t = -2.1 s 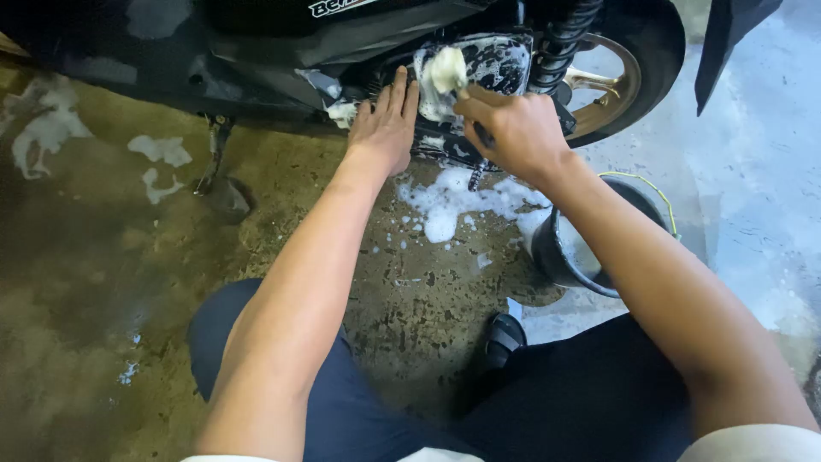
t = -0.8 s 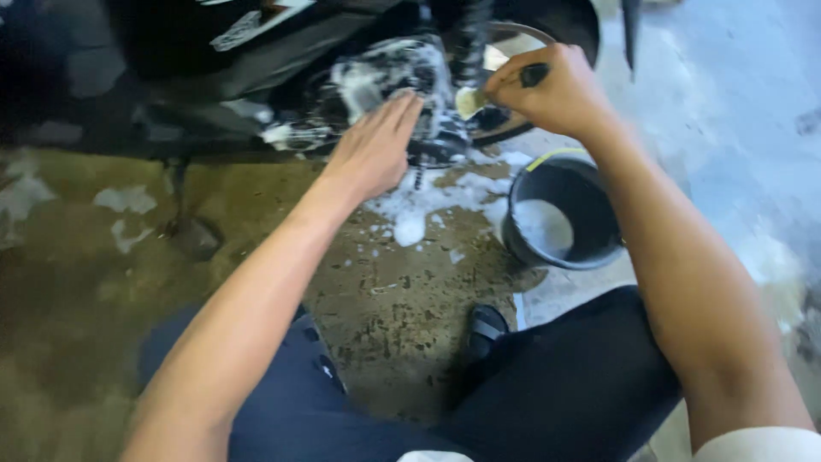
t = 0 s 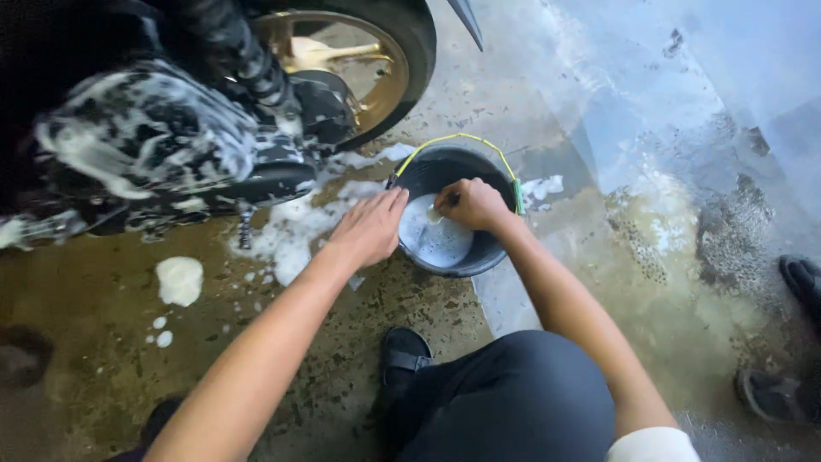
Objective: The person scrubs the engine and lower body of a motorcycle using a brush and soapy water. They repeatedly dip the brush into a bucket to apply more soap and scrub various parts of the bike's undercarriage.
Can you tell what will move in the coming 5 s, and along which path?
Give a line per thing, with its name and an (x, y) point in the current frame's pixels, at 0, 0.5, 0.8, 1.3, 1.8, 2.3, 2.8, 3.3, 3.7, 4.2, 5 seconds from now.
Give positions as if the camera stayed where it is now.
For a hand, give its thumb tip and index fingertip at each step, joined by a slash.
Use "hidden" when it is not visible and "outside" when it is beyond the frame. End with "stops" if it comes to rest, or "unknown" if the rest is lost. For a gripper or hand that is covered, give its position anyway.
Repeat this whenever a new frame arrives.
paintbrush with black-tipped wooden handle: (443, 208) (442, 224) (446, 215) (462, 188) (464, 152) (399, 104) (244, 106) (275, 145) (262, 159) (220, 134) (238, 161)
left hand: (390, 230)/(403, 191) (399, 251)/(410, 217) (400, 248)/(411, 211) (394, 240)/(407, 190) (348, 228)/(365, 157) (296, 213)/(305, 140) (143, 160)/(116, 67) (127, 179)/(85, 87) (148, 173)/(132, 94) (159, 184)/(147, 103) (158, 191)/(160, 112)
right hand: (440, 213)/(440, 207) (439, 231)/(445, 227) (438, 214)/(438, 210) (458, 196)/(455, 189) (458, 163)/(457, 150) (391, 115)/(387, 103) (250, 104)/(246, 84) (298, 151)/(298, 123) (265, 173)/(267, 150) (235, 155)/(202, 146) (247, 180)/(222, 171)

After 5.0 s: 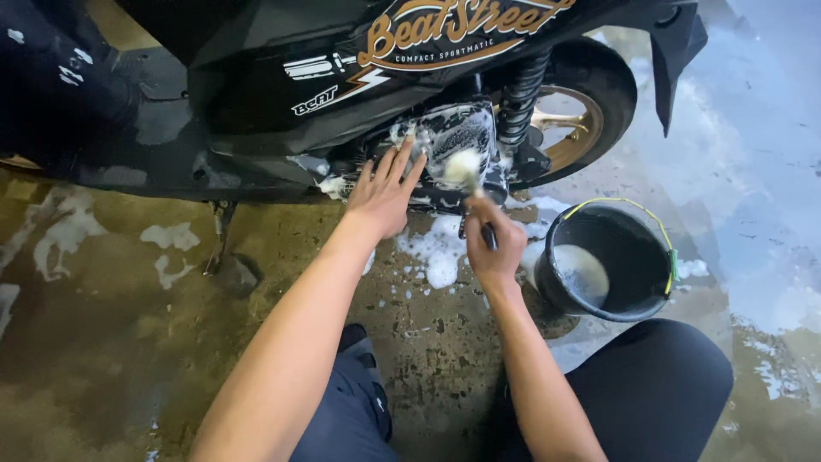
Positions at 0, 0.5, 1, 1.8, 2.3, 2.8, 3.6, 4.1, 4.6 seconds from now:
paintbrush with black-tipped wooden handle: (476, 199) (480, 215) (483, 216) (482, 219) (471, 222) (462, 218) (452, 206) (443, 189) (439, 142)
left hand: (397, 207)/(419, 156) (395, 207)/(419, 159) (398, 211)/(417, 162) (398, 212)/(414, 161) (398, 209)/(406, 154) (384, 213)/(404, 154) (387, 210)/(400, 153) (389, 212)/(395, 156) (389, 214)/(396, 160)
right hand: (474, 213)/(466, 203) (478, 226)/(472, 213) (483, 224)/(477, 212) (477, 226)/(473, 212) (464, 226)/(461, 212) (456, 230)/(451, 219) (450, 222)/(440, 211) (443, 203)/(435, 194) (435, 154)/(428, 146)

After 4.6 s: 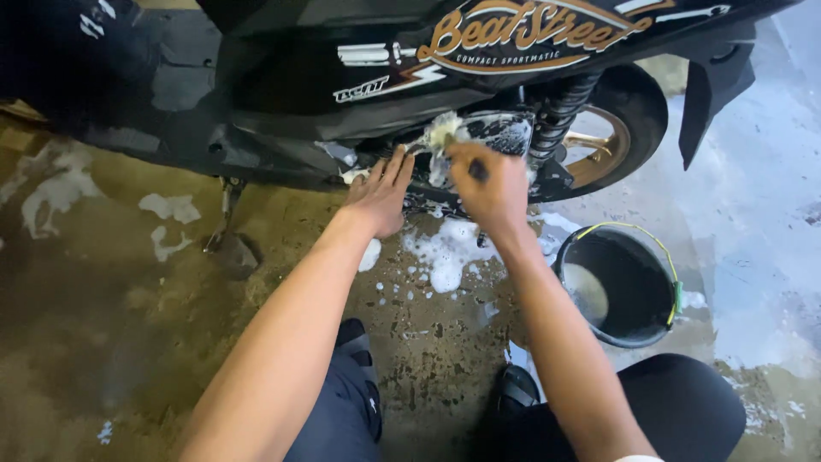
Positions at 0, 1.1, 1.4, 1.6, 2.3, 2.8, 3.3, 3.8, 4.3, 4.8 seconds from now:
paintbrush with black-tipped wooden handle: (459, 148) (420, 155) (416, 154) (422, 152) (435, 157) (429, 184) (425, 194) (441, 198) (447, 203) (448, 206)
left hand: (394, 215)/(407, 160) (390, 213)/(386, 159) (390, 215)/(385, 160) (389, 213)/(386, 160) (390, 214)/(387, 160) (388, 211)/(386, 157) (390, 211)/(385, 156) (391, 208)/(387, 155) (394, 209)/(387, 155) (391, 204)/(405, 147)
right hand: (454, 160)/(447, 151) (422, 165)/(411, 154) (417, 162)/(405, 153) (429, 160)/(416, 151) (437, 163)/(430, 158) (434, 207)/(423, 198) (431, 215)/(420, 207) (442, 219)/(436, 216) (448, 225)/(442, 218) (448, 223)/(442, 215)

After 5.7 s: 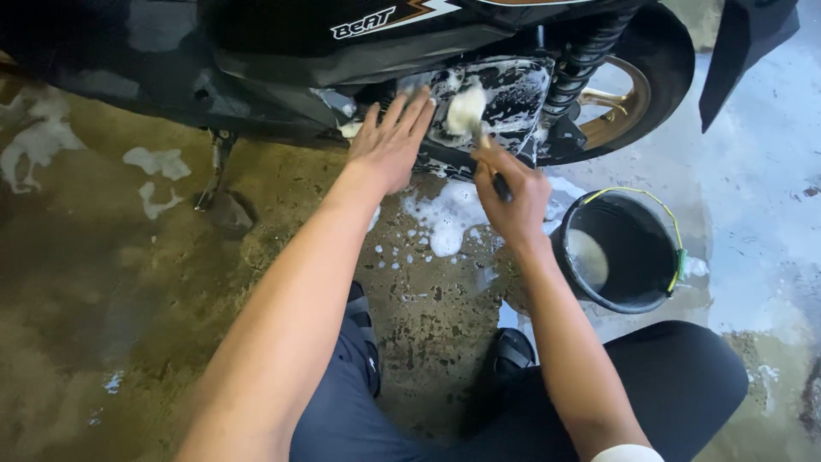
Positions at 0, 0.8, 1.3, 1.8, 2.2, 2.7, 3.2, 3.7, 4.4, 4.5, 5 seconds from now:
paintbrush with black-tipped wooden handle: (484, 145) (549, 144) (634, 171) (571, 248) (557, 259) (581, 250) (680, 123) (653, 67) (618, 42) (606, 43) (613, 39)
left hand: (400, 167)/(426, 103) (448, 138)/(478, 88) (503, 189)/(542, 150) (529, 267)/(548, 248) (517, 286)/(549, 267) (535, 287)/(571, 259) (539, 171)/(589, 130) (470, 127)/(491, 65) (464, 119)/(491, 56) stops
right hand: (482, 167)/(474, 160) (549, 154)/(541, 152) (641, 177)/(632, 166) (570, 244)/(570, 246) (549, 254)/(548, 255) (586, 244)/(587, 244) (685, 122)/(676, 109) (677, 75)/(666, 61) (631, 56)/(629, 36) (609, 57)/(605, 39) (625, 51)/(621, 40)

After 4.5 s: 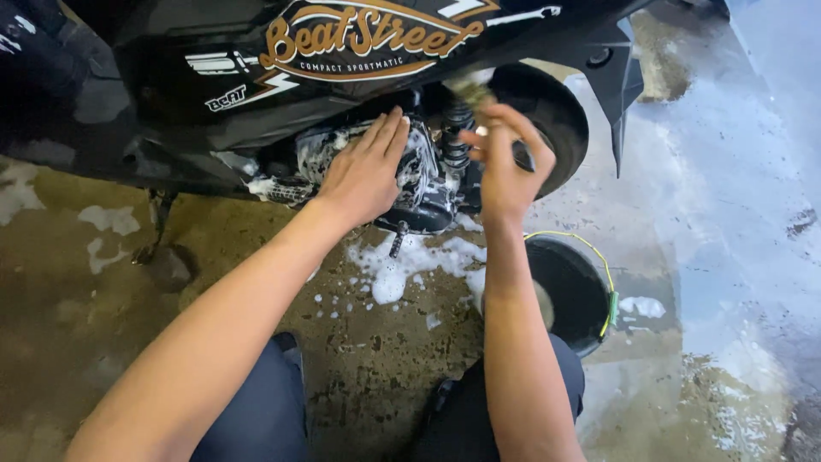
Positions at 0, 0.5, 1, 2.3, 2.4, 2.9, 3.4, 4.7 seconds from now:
paintbrush with black-tipped wooden handle: (489, 113) (493, 110) (488, 119) (515, 126) (514, 130) (504, 128) (503, 137) (499, 132)
left hand: (388, 177)/(404, 122) (385, 181)/(402, 124) (382, 179)/(403, 124) (397, 194)/(406, 133) stops
right hand: (495, 125)/(487, 110) (506, 121)/(500, 111) (501, 129)/(493, 115) (513, 140)/(508, 126) (519, 134)/(511, 125) (507, 142)/(501, 127) (508, 152)/(499, 136) (499, 146)/(492, 129)

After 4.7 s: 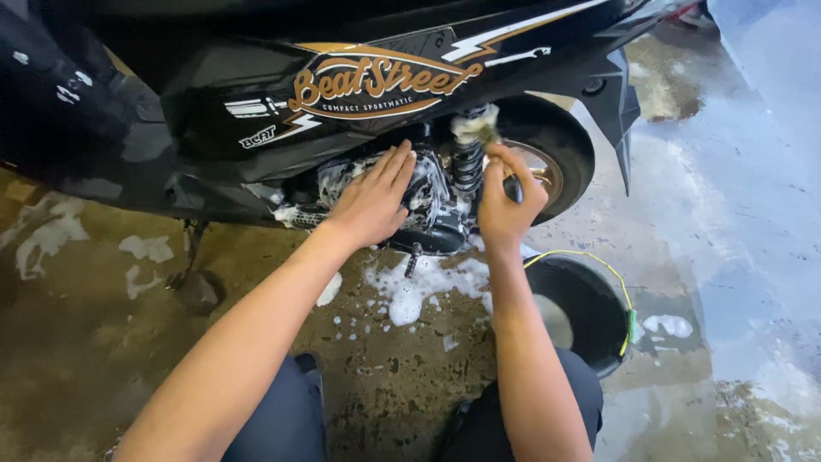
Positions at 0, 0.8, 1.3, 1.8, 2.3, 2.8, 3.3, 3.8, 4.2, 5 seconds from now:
right hand: (494, 164)/(486, 149) (491, 170)/(484, 159) (514, 155)/(511, 138) (515, 165)/(507, 156) (508, 162)/(500, 150) (491, 163)/(485, 152) (499, 165)/(488, 153) (503, 160)/(500, 144) (498, 165)/(491, 152) (504, 167)/(495, 153)

